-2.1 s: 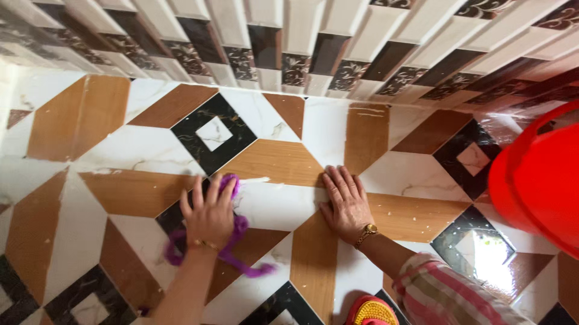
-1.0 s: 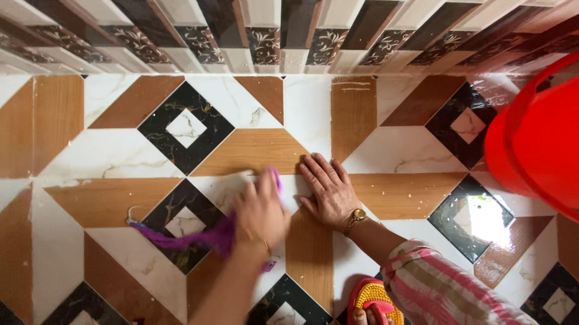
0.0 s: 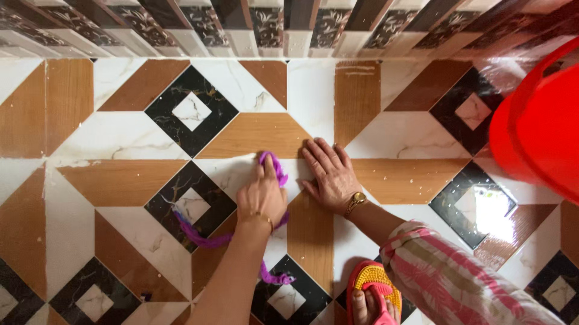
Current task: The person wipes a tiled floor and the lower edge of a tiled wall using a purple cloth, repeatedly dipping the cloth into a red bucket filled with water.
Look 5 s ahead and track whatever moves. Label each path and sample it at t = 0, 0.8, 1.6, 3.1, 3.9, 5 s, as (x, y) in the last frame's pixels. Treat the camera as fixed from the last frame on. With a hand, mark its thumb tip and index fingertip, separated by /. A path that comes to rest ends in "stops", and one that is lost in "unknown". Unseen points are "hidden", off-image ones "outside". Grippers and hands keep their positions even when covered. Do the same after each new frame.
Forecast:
purple cloth: (269, 199) (242, 222) (152, 266) (176, 219) (170, 204) (157, 192)
left hand: (280, 189)/(264, 156) (242, 254)/(229, 237) (126, 262)/(114, 248) (144, 264)/(125, 246) (141, 266)/(125, 247) (143, 263)/(103, 252)
right hand: (303, 182)/(305, 148) (232, 207)/(224, 169) (170, 290)/(146, 281) (157, 219)/(127, 213) (155, 214)/(125, 204) (133, 223)/(110, 217)

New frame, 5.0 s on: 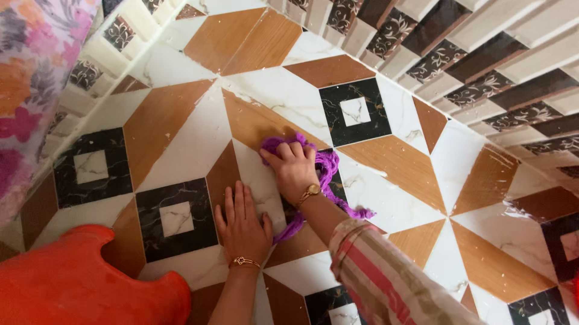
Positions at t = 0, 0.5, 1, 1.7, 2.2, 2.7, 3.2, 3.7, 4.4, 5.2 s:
purple cloth: (308, 167) (369, 145) (354, 191) (372, 194) (507, 267) (470, 246) (431, 266) (418, 259) (425, 265) (395, 262)
left hand: (264, 214)/(244, 186) (265, 213)/(245, 186) (264, 218)/(248, 188) (317, 256)/(305, 221) (294, 194)/(280, 200) (359, 258)/(350, 243) (374, 244)/(374, 207) (383, 213)/(379, 177) (409, 226)/(397, 191) (360, 214)/(343, 184)
right hand: (273, 179)/(259, 163) (333, 142)/(335, 121) (327, 216)/(318, 197) (350, 226)/(349, 198) (459, 253)/(467, 245) (439, 240)/(440, 238) (389, 266)/(395, 241) (387, 268)/(397, 232) (386, 266)/(396, 239) (368, 287)/(362, 256)

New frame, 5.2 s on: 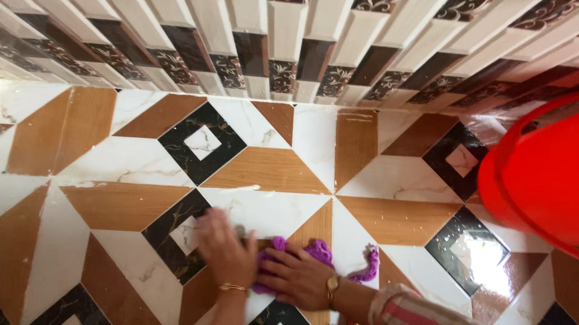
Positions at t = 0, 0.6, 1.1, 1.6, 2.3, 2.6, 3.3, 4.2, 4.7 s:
purple cloth: (294, 259) (286, 246) (413, 156) (331, 140) (293, 141) (306, 161) (336, 223) (370, 187) (354, 183)
left hand: (250, 229)/(219, 211) (341, 253)/(322, 215) (246, 250)/(228, 223) (249, 228)/(232, 201) (254, 224)/(234, 198) (253, 225)/(234, 198) (255, 226)/(238, 199) (260, 237)/(246, 210) (260, 237)/(248, 210)
right hand: (275, 298)/(259, 272) (284, 258)/(265, 239) (383, 146)/(406, 134) (325, 154)/(322, 138) (284, 163)/(279, 137) (292, 176)/(283, 153) (316, 226)/(307, 208) (341, 175)/(341, 172) (341, 159)/(343, 156)

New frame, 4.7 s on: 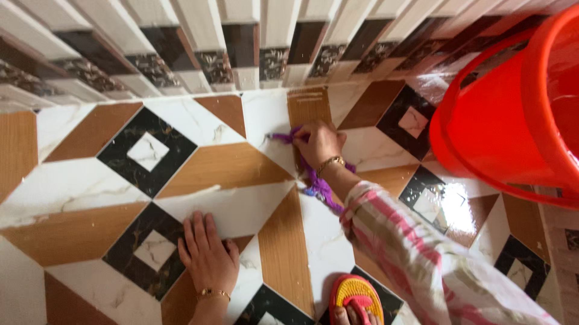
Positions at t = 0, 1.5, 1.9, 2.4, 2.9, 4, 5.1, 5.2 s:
purple cloth: (315, 167) (308, 117) (184, 144) (368, 117) (265, 226) (288, 165) (272, 158) (272, 161)
left hand: (227, 242)/(209, 217) (217, 224)/(196, 196) (229, 223)/(200, 198) (219, 219)/(190, 193) (188, 219)/(170, 200) (199, 218)/(165, 202) stops
right hand: (298, 145)/(299, 141) (291, 119)/(291, 99) (167, 158)/(162, 146) (343, 114)/(347, 101) (256, 235)/(236, 221) (259, 165)/(263, 161) (237, 154)/(242, 150) (236, 159)/(241, 153)

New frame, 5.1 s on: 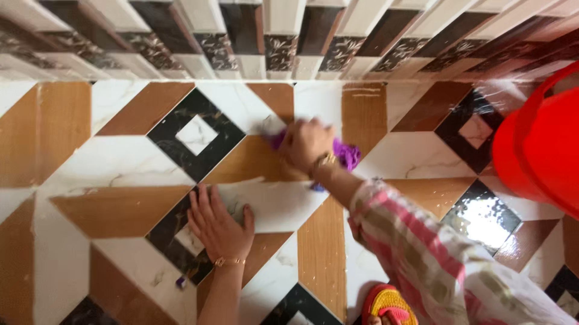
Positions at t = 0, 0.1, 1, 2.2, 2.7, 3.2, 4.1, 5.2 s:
purple cloth: (321, 152) (321, 154) (456, 182) (135, 162) (238, 103) (162, 108) (205, 301) (150, 107)
left hand: (245, 206)/(212, 185) (244, 206)/(212, 185) (245, 207)/(220, 184) (150, 237)/(102, 229) (142, 234)/(100, 224) (145, 233)/(102, 222) (91, 304)/(48, 298) (74, 309)/(25, 318)
right hand: (286, 143)/(291, 139) (284, 149)/(290, 143) (425, 168)/(449, 150) (115, 193)/(98, 164) (207, 114)/(209, 82) (160, 133)/(142, 105) (210, 319)/(179, 316) (119, 117)/(112, 79)

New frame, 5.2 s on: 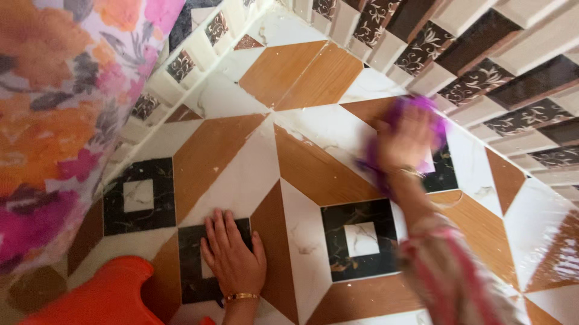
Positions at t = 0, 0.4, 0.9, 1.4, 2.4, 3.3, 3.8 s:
purple cloth: (407, 135) (216, 175) (405, 168) (298, 233) (266, 278) (224, 110) (214, 104)
left hand: (253, 233)/(226, 212) (253, 235)/(223, 217) (249, 236)/(219, 217) (236, 237)/(214, 219) (228, 229)/(206, 207) (230, 179)/(196, 162) (226, 177)/(187, 160)
right hand: (377, 127)/(400, 103) (210, 188)/(190, 167) (378, 165)/(396, 138) (293, 241)/(287, 210) (260, 297)/(254, 260) (220, 111)/(207, 94) (204, 107)/(204, 83)

